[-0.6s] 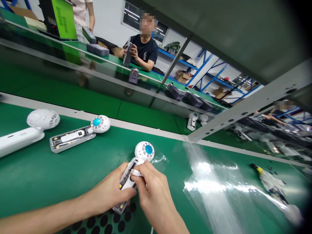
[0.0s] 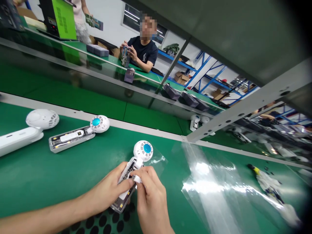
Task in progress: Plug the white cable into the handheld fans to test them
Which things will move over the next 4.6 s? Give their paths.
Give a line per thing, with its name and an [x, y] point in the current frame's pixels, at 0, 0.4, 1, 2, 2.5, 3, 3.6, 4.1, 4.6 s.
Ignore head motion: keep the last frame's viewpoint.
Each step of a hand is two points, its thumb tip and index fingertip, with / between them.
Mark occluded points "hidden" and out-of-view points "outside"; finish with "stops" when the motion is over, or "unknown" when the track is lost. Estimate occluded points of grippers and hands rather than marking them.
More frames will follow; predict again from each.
white handheld fan with clear front: [131, 174] [130, 174] [128, 179] [132, 169] [141, 100] [126, 96] stops
white handheld fan with clear front: [78, 136] [78, 136] [78, 136] [78, 136] [78, 136] [78, 131] [95, 170] [105, 175] [107, 177]
white charging cable: [137, 179] [136, 184] outside [154, 207] hidden hidden [129, 214] [134, 220] [137, 218]
left hand: [134, 176]/[133, 178] [135, 174]/[135, 173] [127, 165]/[129, 180] [137, 176]/[135, 165] [146, 100]/[143, 98] [90, 141]/[83, 134] [119, 160]/[116, 162] [120, 184]/[120, 165] [123, 182]/[121, 164]
right hand: [141, 179]/[129, 179] [139, 184]/[126, 172] [136, 177]/[136, 187] [140, 170]/[144, 178] unknown

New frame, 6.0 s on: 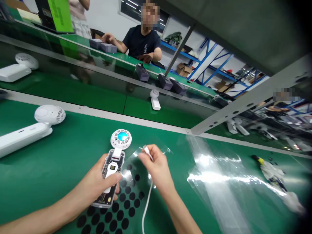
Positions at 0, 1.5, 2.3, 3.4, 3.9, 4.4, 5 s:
white handheld fan with clear front: [113, 169] [110, 174] [104, 176] [131, 85] [133, 91] stops
white handheld fan with clear front: [17, 68] [17, 68] [17, 68] [17, 68] [74, 63] [122, 164] [122, 176]
white charging cable: [149, 194] [121, 169] [123, 175] hidden hidden [159, 179] [153, 233]
left hand: [125, 172]/[119, 165] [123, 179]/[123, 164] [120, 172]/[123, 164] [134, 92]/[131, 90] [91, 80]/[89, 80] [119, 152]/[131, 147] [128, 181]/[126, 164]
right hand: [140, 152]/[142, 155] [121, 171]/[115, 178] [123, 171]/[111, 174] unknown

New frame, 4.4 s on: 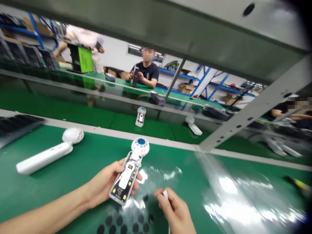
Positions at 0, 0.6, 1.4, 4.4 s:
white handheld fan with clear front: [129, 171] [130, 187] [126, 185] [133, 119]
white handheld fan with clear front: [51, 153] [51, 153] [51, 153] [84, 159]
white charging cable: [166, 197] outside [136, 188] hidden
left hand: [127, 166]/[137, 162] [135, 196]/[133, 181] [131, 206]/[138, 182] [69, 163]/[86, 154]
right hand: [157, 192]/[155, 202] [149, 197]/[145, 197] [137, 188]/[133, 195] unknown

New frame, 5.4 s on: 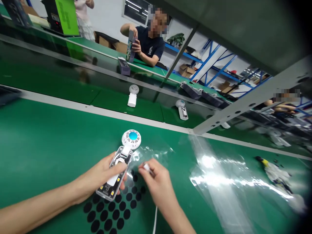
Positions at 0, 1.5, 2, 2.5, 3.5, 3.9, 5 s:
white handheld fan with clear front: [119, 166] [118, 166] [118, 165] [117, 165] [132, 157] [134, 160] [125, 93]
white charging cable: [156, 211] [142, 203] [142, 204] [137, 208] [158, 196] [161, 195] hidden
left hand: [130, 163]/[127, 160] [122, 178]/[126, 163] [122, 178]/[125, 163] [125, 163]/[126, 161] [130, 142]/[138, 168] [141, 170]/[139, 155] [140, 112]/[142, 98]
right hand: [144, 162]/[141, 167] [127, 160]/[124, 168] [126, 163]/[123, 169] [125, 162]/[118, 168] [143, 158]/[145, 165] [142, 162]/[146, 169] unknown

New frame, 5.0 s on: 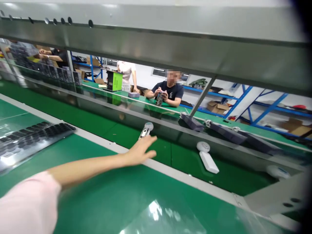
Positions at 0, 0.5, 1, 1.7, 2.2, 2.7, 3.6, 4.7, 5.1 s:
pile of clear plastic sheets: [258, 224] [258, 224] [258, 224] hidden outside hidden hidden hidden hidden

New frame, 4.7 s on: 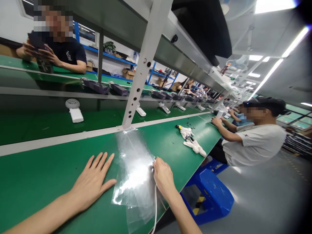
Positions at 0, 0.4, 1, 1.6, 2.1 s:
white charging cable: [156, 198] [160, 214] [159, 210] [156, 196] [150, 191]
left hand: [115, 181]/[113, 157] [126, 155]/[121, 140] [132, 176]/[125, 161] [123, 141]/[116, 138] [125, 145]/[118, 136]
right hand: [157, 160]/[154, 165] [167, 181]/[164, 173] [163, 168]/[159, 173] [146, 149]/[146, 150] [145, 141]/[144, 144]

